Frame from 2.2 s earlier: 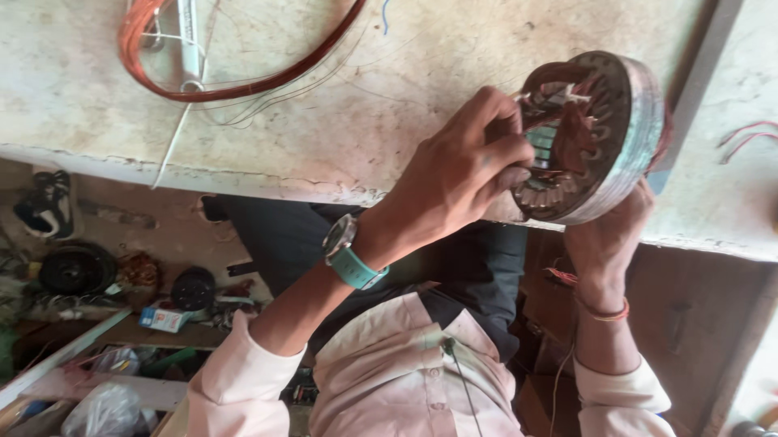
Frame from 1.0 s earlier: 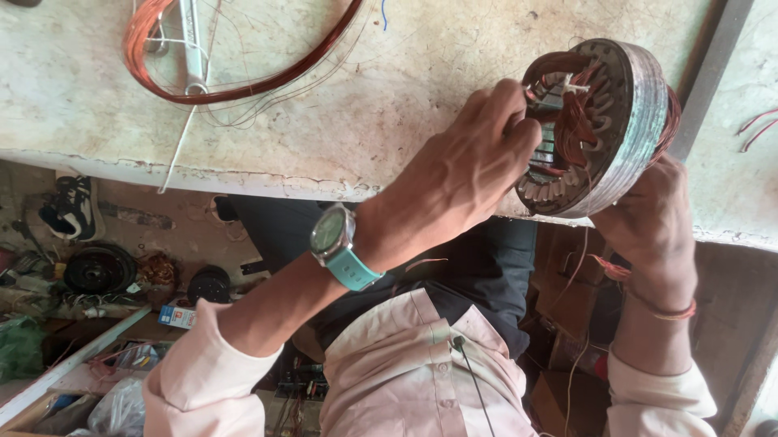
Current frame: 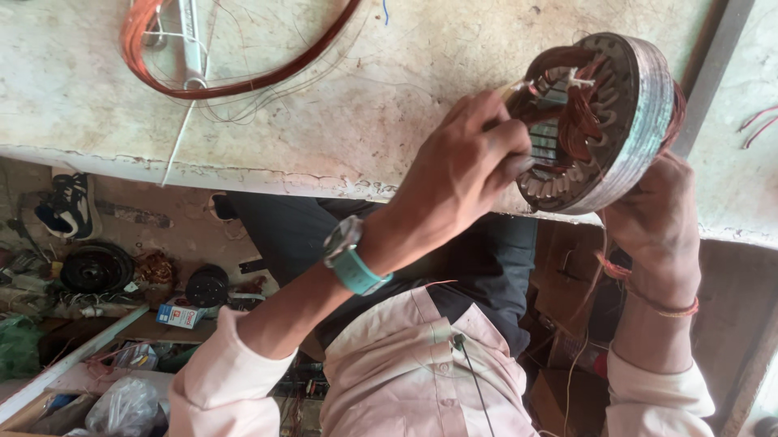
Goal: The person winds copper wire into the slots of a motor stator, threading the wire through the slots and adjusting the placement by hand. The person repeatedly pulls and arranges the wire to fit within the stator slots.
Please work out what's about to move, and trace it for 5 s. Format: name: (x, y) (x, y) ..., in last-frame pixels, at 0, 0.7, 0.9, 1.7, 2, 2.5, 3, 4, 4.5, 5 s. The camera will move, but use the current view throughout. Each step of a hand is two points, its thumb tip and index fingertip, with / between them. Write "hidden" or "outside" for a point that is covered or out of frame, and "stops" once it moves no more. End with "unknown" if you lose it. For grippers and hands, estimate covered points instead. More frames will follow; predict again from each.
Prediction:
motor stator with copper windings: (598, 124) (597, 126) (596, 125) (597, 126) (600, 126) (598, 126) (590, 133) (572, 137) (568, 136) (561, 140)
left hand: (527, 163)/(513, 156) (533, 156)/(523, 151) (518, 167)/(517, 148) (527, 163)/(514, 161) (528, 165)/(521, 154) (519, 162)/(506, 156) (510, 184)/(513, 167) (461, 138)/(461, 106) unknown
right hand: (589, 172)/(588, 161) (599, 178)/(591, 169) (582, 177)/(583, 157) (598, 179)/(594, 172) (588, 170)/(587, 167) (583, 173)/(587, 156) (572, 188)/(591, 154) (570, 189)/(592, 158) (582, 162)/(593, 146) (585, 165)/(597, 148)

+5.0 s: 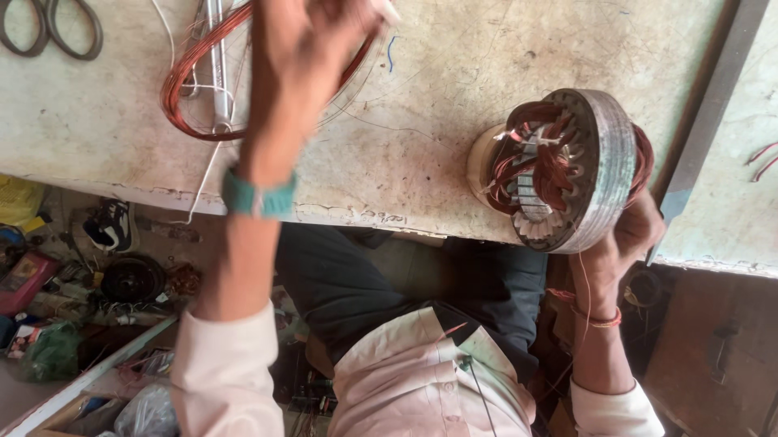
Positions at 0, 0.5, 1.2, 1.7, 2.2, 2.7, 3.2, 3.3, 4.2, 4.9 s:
motor stator with copper windings: (569, 171) (572, 172) (572, 172) (572, 172) (579, 171) (592, 177) (585, 175) (586, 178) (588, 182) (583, 175)
small white insulation strip: hidden (518, 258) (496, 277) (488, 267) (507, 212) (510, 206) (521, 213) (520, 215) hidden hidden
right hand: (592, 196)/(604, 180) (549, 298)/(587, 276) (488, 282)/(507, 273) (493, 274)/(506, 262) (623, 212)/(626, 197) (545, 208)/(602, 183) (584, 219)/(610, 188) (587, 217)/(588, 183) (577, 231)/(642, 218) (579, 216)/(611, 190)

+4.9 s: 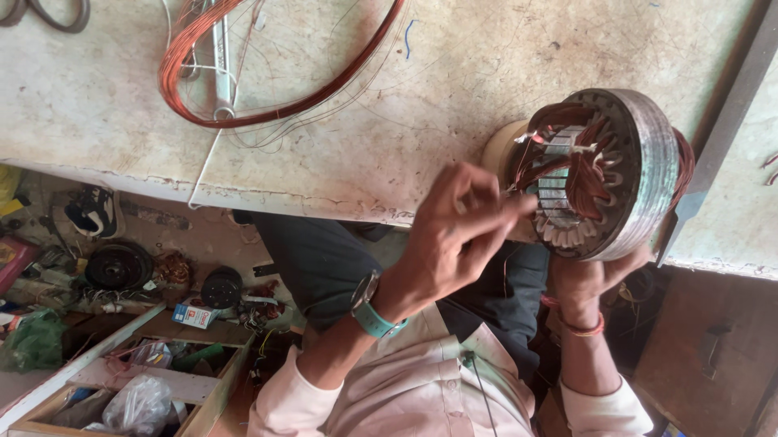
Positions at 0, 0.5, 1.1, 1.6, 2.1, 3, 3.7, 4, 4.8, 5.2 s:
left hand: (520, 216)/(537, 193) (518, 177)/(518, 149) (528, 180)/(518, 166) (557, 147)/(554, 101) (546, 154)/(552, 127) (541, 156)/(537, 118) (548, 146)/(560, 121) (528, 155)/(544, 120) (569, 155)/(567, 116) (562, 148)/(555, 102)
right hand: (590, 215)/(625, 190) (594, 174)/(628, 140) (586, 186)/(629, 168) (581, 190)/(627, 164) (584, 178)/(612, 141) (574, 180)/(605, 144) (585, 164)/(611, 144) (585, 170)/(611, 143) (579, 167)/(609, 137) (572, 168)/(600, 136)

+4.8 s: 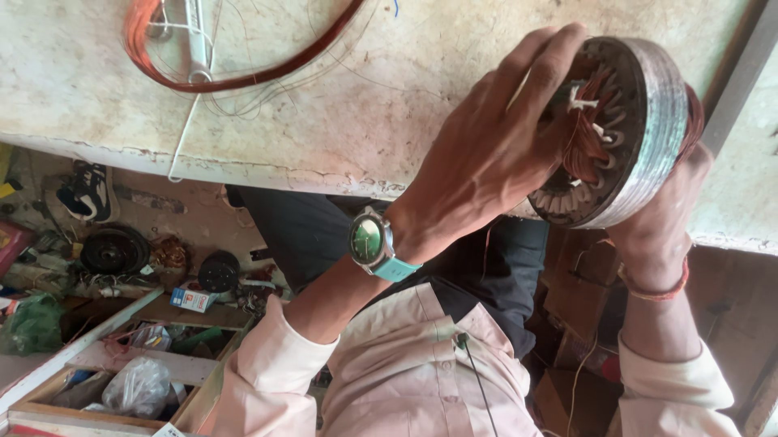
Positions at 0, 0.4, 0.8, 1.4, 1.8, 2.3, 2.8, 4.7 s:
motor stator with copper windings: (610, 132) (607, 134) (609, 133) (601, 136) (600, 135) (595, 137) (593, 141) (589, 131)
left hand: (569, 124)/(568, 81) (561, 116)/(555, 64) (532, 111)/(542, 71) (517, 128)/(531, 104) (527, 127)/(518, 105) (518, 122)/(529, 101) (532, 121)/(526, 100) outside
right hand: (579, 138)/(611, 105) (572, 139)/(602, 104) (582, 132)/(605, 101) (582, 141)/(609, 113) (587, 140)/(607, 118) (584, 135)/(608, 107) (647, 119)/(632, 89) (671, 131)/(663, 129)

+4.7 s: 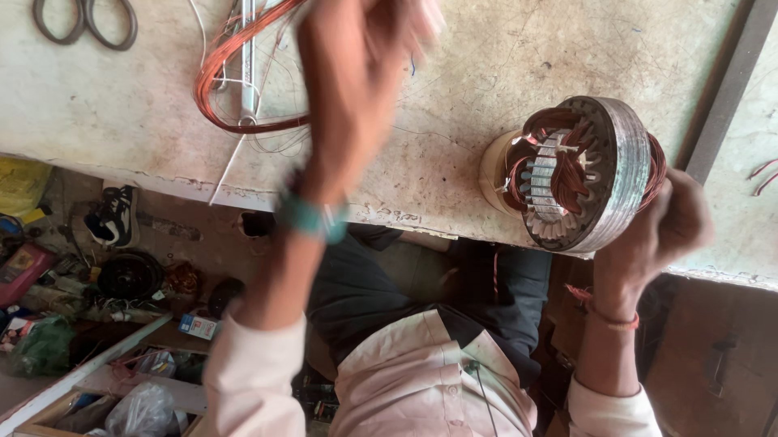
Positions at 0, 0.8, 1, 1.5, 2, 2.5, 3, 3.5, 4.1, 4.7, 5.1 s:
small white insulation strip: (432, 17) (514, 249) (507, 271) (495, 273) (497, 268) (499, 184) (526, 158) (527, 152) (530, 150) (533, 157) (537, 157)
left hand: (429, 27)/(433, 15) (515, 250)/(496, 239) (526, 285)/(502, 261) (492, 286)/(484, 269) (495, 277)/(487, 265) (489, 178)/(487, 185) (523, 157)/(505, 159) (526, 153)/(504, 162) (529, 147)/(506, 150) (518, 163)/(517, 146) (529, 162)/(523, 153)
right hand: (657, 175)/(650, 173) (537, 274)/(566, 255) (522, 270)/(534, 256) (501, 275)/(508, 262) (500, 272)/(510, 263) (567, 263)/(580, 252) (589, 249)/(646, 218) (593, 256)/(652, 222) (593, 256)/(647, 221) (589, 265)/(646, 226) (593, 266)/(653, 229)

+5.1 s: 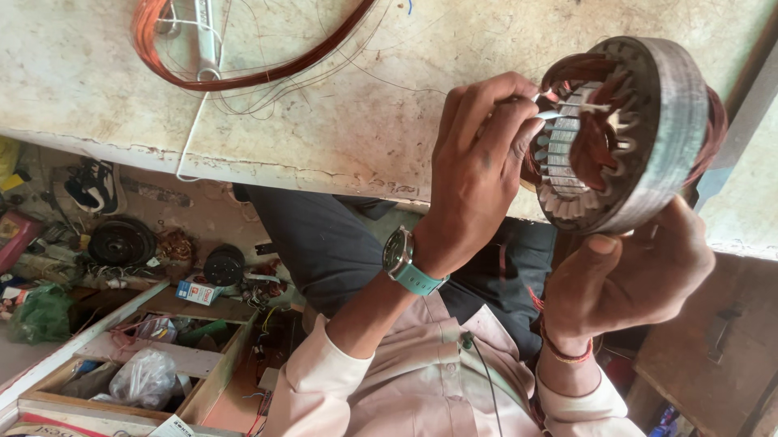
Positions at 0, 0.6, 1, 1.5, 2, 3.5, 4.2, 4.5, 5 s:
left hand: (540, 122)/(534, 112) (545, 112)/(551, 101) (543, 127)/(541, 102) (530, 139)/(533, 100) (532, 139)/(545, 119) (549, 112)/(566, 68) (552, 116)/(574, 70) (543, 144)/(560, 72) (527, 133)/(530, 54)
right hand: (610, 244)/(681, 200) (617, 233)/(676, 206) (617, 238)/(677, 208) (608, 243)/(673, 209) (604, 248)/(667, 212) (636, 157)/(639, 107) (678, 134)/(653, 97) (668, 153)/(671, 110) (738, 171)/(698, 96)

